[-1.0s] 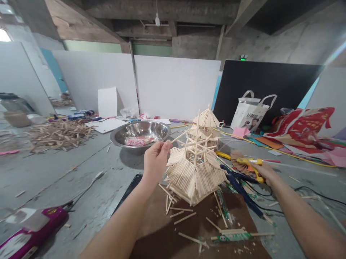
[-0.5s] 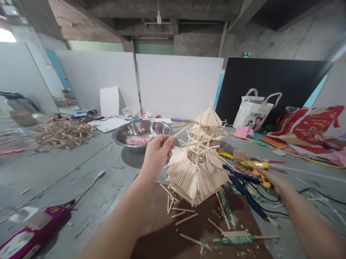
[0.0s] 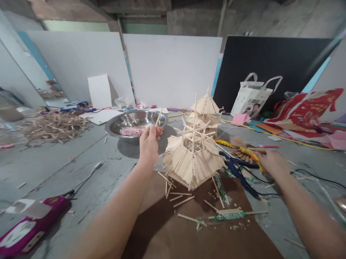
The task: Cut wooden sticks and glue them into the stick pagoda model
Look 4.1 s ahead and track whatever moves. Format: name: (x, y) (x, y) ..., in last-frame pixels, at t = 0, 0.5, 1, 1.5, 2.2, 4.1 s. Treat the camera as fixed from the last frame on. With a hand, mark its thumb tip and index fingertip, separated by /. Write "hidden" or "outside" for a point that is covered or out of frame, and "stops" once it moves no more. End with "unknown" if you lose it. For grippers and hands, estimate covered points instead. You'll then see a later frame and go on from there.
large stick pagoda model: (194, 157) (194, 157) (194, 157) (194, 157) (198, 154) (219, 195)
thin wooden stick: (158, 120) (221, 247) (200, 219) outside (188, 200) hidden
bunch of short wooden sticks: (178, 196) (178, 196) (171, 191) (157, 189) stops
left hand: (154, 125)/(159, 131) (202, 237)/(202, 234) (190, 213)/(192, 212) (214, 248)/(217, 236) (178, 201)/(180, 196) unknown

